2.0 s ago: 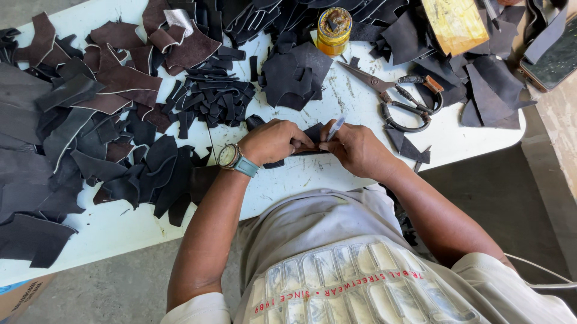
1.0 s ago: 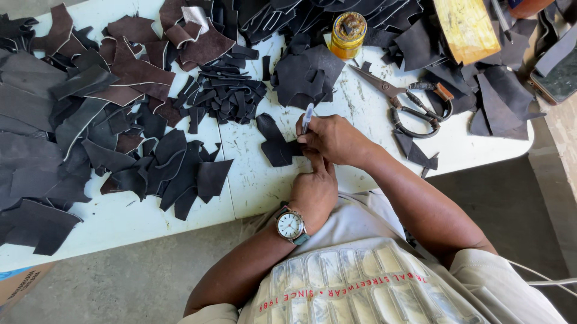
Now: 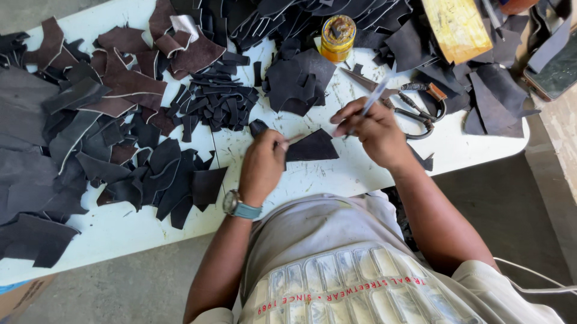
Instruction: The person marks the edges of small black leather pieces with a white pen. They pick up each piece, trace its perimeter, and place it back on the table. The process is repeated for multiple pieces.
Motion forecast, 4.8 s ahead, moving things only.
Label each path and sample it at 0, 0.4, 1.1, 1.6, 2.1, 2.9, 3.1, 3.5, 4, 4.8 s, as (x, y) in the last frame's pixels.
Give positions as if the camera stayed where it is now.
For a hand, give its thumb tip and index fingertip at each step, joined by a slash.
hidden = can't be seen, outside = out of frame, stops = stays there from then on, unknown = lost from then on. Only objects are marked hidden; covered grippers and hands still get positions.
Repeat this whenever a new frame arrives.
white marking pen: (373, 97) (351, 108) (318, 122) (327, 130) (330, 134) (324, 131) (310, 131) (306, 147) (308, 151) (336, 144)
T-shaped black leather piece: (302, 148) (302, 148) (297, 151) (306, 156) (308, 159) (305, 164) (301, 165) (302, 166) (302, 168) (284, 172)
small brown template strip: (294, 140) (252, 129) (281, 155) (301, 148) (298, 153) (304, 153) (300, 154) (300, 158) (301, 159) (305, 169)
left hand: (283, 144)/(279, 141) (248, 139)/(242, 135) (273, 159)/(271, 152) (294, 146)/(290, 141) (290, 154)/(287, 150) (293, 159)/(292, 153) (292, 160)/(291, 152) (291, 164)/(289, 156) (293, 167)/(290, 158) (317, 200)/(305, 179)
right hand: (350, 117)/(342, 115) outside/(276, 316) (317, 145)/(322, 121) (328, 146)/(329, 130) (330, 149)/(332, 133) (318, 158)/(333, 137) (308, 159)/(321, 131) (313, 162)/(317, 145) (315, 163)/(316, 147) (337, 153)/(326, 140)

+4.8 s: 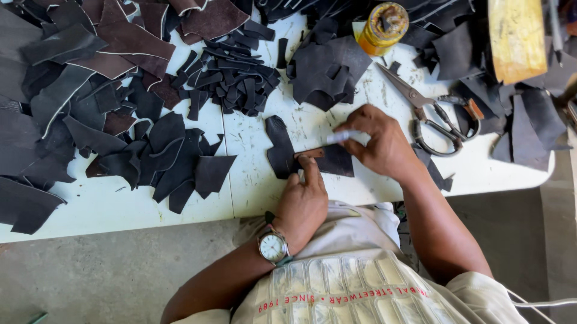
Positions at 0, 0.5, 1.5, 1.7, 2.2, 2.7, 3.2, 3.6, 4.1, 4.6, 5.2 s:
white marking pen: (347, 136) (388, 136) (360, 107) (314, 122) (299, 131) (296, 131) (297, 130) (380, 100) (324, 139) (322, 139) (343, 123)
T-shaped black leather piece: (288, 157) (292, 160) (288, 151) (286, 148) (287, 146) (286, 146) (285, 146) (324, 144) (287, 156) (289, 154) (304, 150)
small brown template strip: (309, 155) (312, 155) (306, 144) hidden hidden hidden hidden hidden hidden hidden (302, 139)
left hand: (317, 188)/(308, 165) (314, 191)/(311, 159) (330, 177)/(314, 151) (336, 175)/(318, 155) (336, 185)/(330, 178) (332, 185)/(327, 182) (332, 184)/(329, 185) (304, 148)/(310, 144) (293, 143)/(302, 140) (295, 144)/(307, 140) (292, 146)/(313, 137)
right hand: (346, 145)/(338, 130) (355, 133)/(353, 126) (336, 117)/(329, 112) (300, 142)/(298, 135) (294, 149)/(296, 142) (293, 148)/(294, 142) (293, 148)/(297, 142) (356, 111)/(358, 100) (308, 153)/(307, 145) (311, 152)/(312, 141) (329, 140)/(331, 134)

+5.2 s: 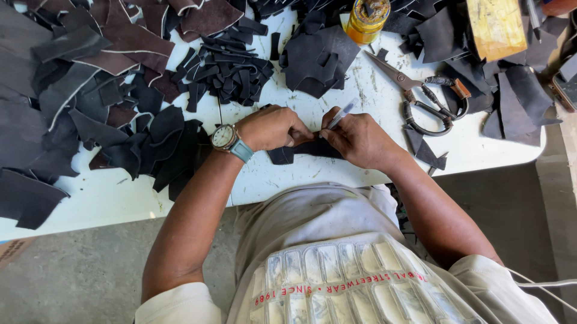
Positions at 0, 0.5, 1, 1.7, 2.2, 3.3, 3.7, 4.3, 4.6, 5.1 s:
white marking pen: (338, 118) (328, 113) (328, 119) (329, 116) (330, 123) (336, 107) (296, 122) (294, 117) (328, 93) (291, 135)
T-shaped black leather piece: (302, 148) (302, 147) (302, 147) (301, 148) (298, 149) (305, 148) (283, 146) (283, 145) (312, 145) (274, 147)
small brown template strip: (300, 138) (298, 138) (299, 138) (299, 139) (301, 138) (301, 138) (300, 139) (300, 142) (300, 143) (247, 122)
left hand: (291, 145)/(311, 135) (287, 143)/(306, 139) (290, 142)/(307, 137) (293, 143)/(308, 138) (290, 144)/(309, 135) (294, 139)/(310, 136) (327, 176)/(325, 173) (325, 176)/(324, 175) (295, 143)/(289, 141) (253, 124)/(245, 119)
right hand: (325, 135)/(327, 129) (320, 129)/(322, 121) (321, 133)/(323, 125) (321, 133)/(323, 125) (318, 138)/(322, 131) (324, 121)/(325, 115) (294, 141)/(293, 135) (294, 133)/(294, 126) (338, 118)/(332, 105) (298, 158)/(307, 136)

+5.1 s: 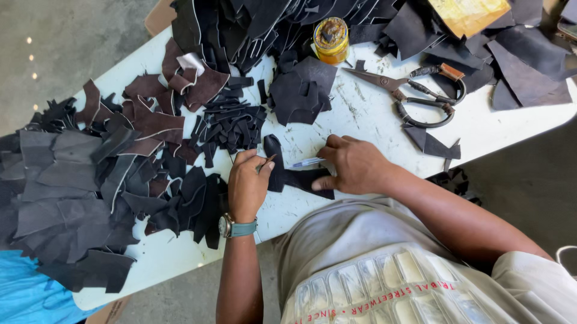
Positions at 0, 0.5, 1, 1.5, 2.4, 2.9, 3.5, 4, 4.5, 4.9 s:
white marking pen: (308, 162) (330, 119) (418, 79) (391, 137) (412, 111) (326, 149) (320, 152) (321, 149) (347, 134) (321, 143)
T-shaped black leather piece: (296, 178) (318, 168) (329, 151) (333, 152) (332, 149) (319, 167) (319, 167) (318, 168) (333, 153) (316, 167)
small brown template strip: (268, 161) (273, 162) (296, 162) (338, 168) hidden hidden hidden hidden (338, 166) (338, 166)
left hand: (273, 162)/(266, 159) (281, 161)/(282, 160) (296, 169)/(296, 162) (329, 169)/(322, 154) (338, 170)/(341, 169) (368, 198)/(357, 182) (372, 197)/(366, 190) (370, 196)/(363, 184) (356, 191)/(342, 164) (363, 195)/(354, 175)
right hand: (321, 182)/(324, 159) (337, 141)/(328, 132) (391, 90)/(375, 87) (361, 148)/(364, 130) (387, 109)/(378, 103) (329, 174)/(326, 168) (324, 171)/(324, 162) (325, 170)/(325, 163) (347, 154)/(348, 151) (322, 168)/(324, 162)

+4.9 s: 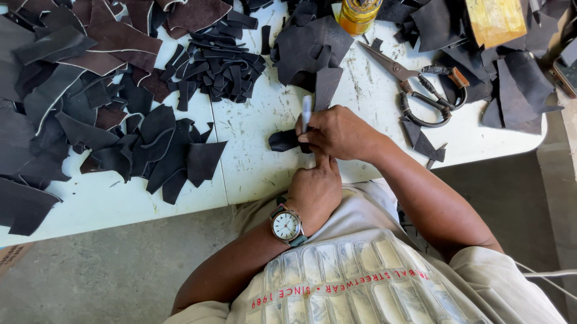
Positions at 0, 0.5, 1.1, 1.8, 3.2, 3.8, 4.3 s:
white marking pen: (306, 114) (313, 112) (341, 115) (338, 121) (330, 136) (336, 135) (360, 119)
T-shaped black leather piece: (292, 139) (293, 139) (313, 122) (311, 118) (317, 114) stops
left hand: (329, 177)/(326, 156) (330, 177)/(327, 154) (311, 153)/(319, 141) (301, 149)/(319, 142) (307, 144)/(314, 139) (308, 147)/(317, 142) (301, 144)/(320, 141)
right hand: (301, 140)/(304, 135) (306, 139)/(306, 133) (331, 134)/(330, 129) (327, 137)/(326, 131) (315, 151)/(318, 142) (315, 152)/(318, 146) (337, 138)/(340, 131)

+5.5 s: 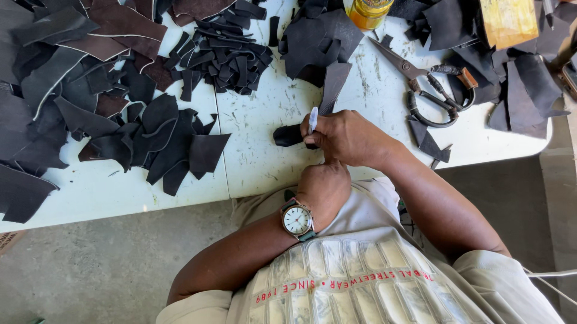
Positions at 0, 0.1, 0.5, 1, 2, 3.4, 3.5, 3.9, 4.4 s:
white marking pen: (313, 121) (310, 126) (330, 109) (350, 120) (393, 98) (323, 91) (311, 87) (328, 81) (287, 110)
T-shaped black leather piece: (296, 134) (295, 134) (309, 129) (315, 120) (317, 119) (317, 132) (315, 134) (321, 125) (285, 135)
small brown template strip: hidden hidden (317, 141) (321, 137) (296, 131) (298, 129) (298, 127) (300, 128) hidden
left hand: (335, 184)/(334, 184) (334, 183)/(333, 182) (329, 168)/(324, 140) (308, 151)/(315, 136) (289, 133)/(280, 124) (306, 152)/(300, 140) (305, 154)/(299, 139) (309, 163)/(308, 129) (324, 162)/(318, 147)
right hand: (309, 143)/(309, 137) (307, 143)/(308, 136) (323, 130)/(323, 126) (339, 136)/(341, 131) (369, 108)/(366, 108) (308, 108)/(308, 104) (294, 110)/(295, 103) (308, 99)/(309, 95) (283, 131)/(286, 126)

